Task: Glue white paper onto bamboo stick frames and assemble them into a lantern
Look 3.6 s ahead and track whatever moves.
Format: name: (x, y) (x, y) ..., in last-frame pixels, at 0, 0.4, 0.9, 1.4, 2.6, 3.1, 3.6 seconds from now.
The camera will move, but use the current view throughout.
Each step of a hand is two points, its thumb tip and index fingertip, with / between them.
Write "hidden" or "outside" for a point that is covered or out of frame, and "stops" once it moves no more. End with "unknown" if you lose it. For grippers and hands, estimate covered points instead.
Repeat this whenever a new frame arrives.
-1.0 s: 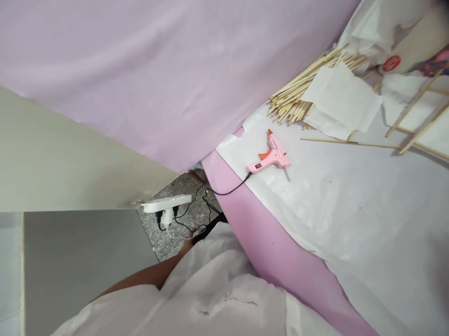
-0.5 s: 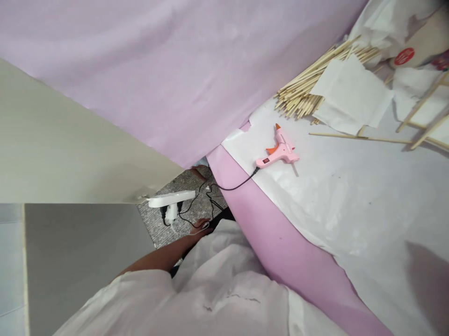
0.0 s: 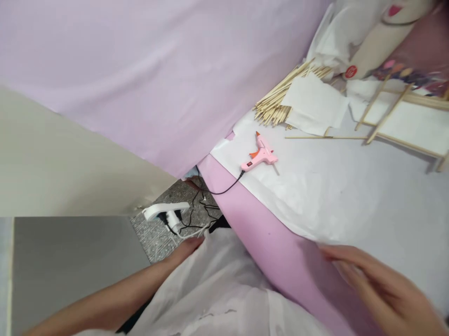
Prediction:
white cable: (196, 233) (207, 230) (214, 233) (255, 256) (226, 207) (228, 221) (255, 258)
left hand: (210, 238)/(201, 248) (205, 202)/(196, 217) (201, 211)/(198, 228) (275, 285)/(272, 290) (213, 169)/(214, 184) (198, 262)/(201, 265) (251, 202)/(253, 208)
right hand: (344, 270)/(327, 257) (237, 270)/(231, 242) (250, 286)/(243, 295) (191, 328)/(193, 321) (299, 237)/(289, 224) (221, 256)/(235, 202) (275, 229)/(263, 225)

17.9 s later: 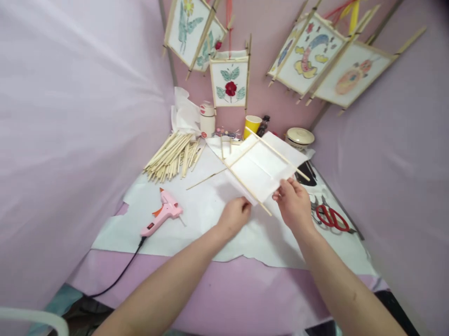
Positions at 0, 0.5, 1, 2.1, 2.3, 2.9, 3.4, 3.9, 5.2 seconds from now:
pink hot glue gun: (166, 211) (166, 211) (166, 211) (166, 211) (166, 211) (166, 211) (168, 210) (262, 186) (304, 232)
bamboo frame with loose white paper: (262, 169) (254, 200) (258, 200) (242, 209) (240, 205) (251, 205) stops
left hand: (248, 207)/(253, 207) (235, 193)/(227, 184) (242, 196)/(226, 178) (254, 227)/(257, 231) (257, 224)/(258, 229) (218, 193)/(215, 192) (162, 229)/(155, 225) (251, 209)/(249, 207) (257, 210)/(260, 206)
right hand: (277, 180)/(278, 186) (282, 231)/(275, 231) (272, 184)/(273, 177) (295, 213)/(288, 206) (286, 218)/(279, 211) (285, 222)/(274, 221) (252, 250)/(240, 249) (263, 216)/(253, 200) (299, 245)/(289, 242)

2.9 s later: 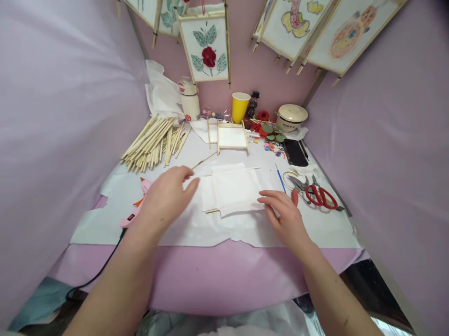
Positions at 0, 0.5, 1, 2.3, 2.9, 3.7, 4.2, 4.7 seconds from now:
pink hot glue gun: (141, 201) (149, 201) (243, 170) (288, 214) (290, 219) (289, 219) (291, 226) (299, 232)
left hand: (196, 180)/(194, 179) (140, 221)/(134, 217) (229, 194)/(228, 192) (242, 194)/(245, 190) (245, 205)/(251, 199) (229, 187)/(235, 186) (229, 187)/(233, 183) (229, 187)/(233, 183)
right hand: (269, 205)/(258, 204) (232, 235)/(219, 236) (241, 201)/(233, 185) (281, 226)/(273, 224) (283, 227)/(278, 235) (284, 224)/(281, 240) (285, 232)/(283, 248) (287, 238)/(284, 251)

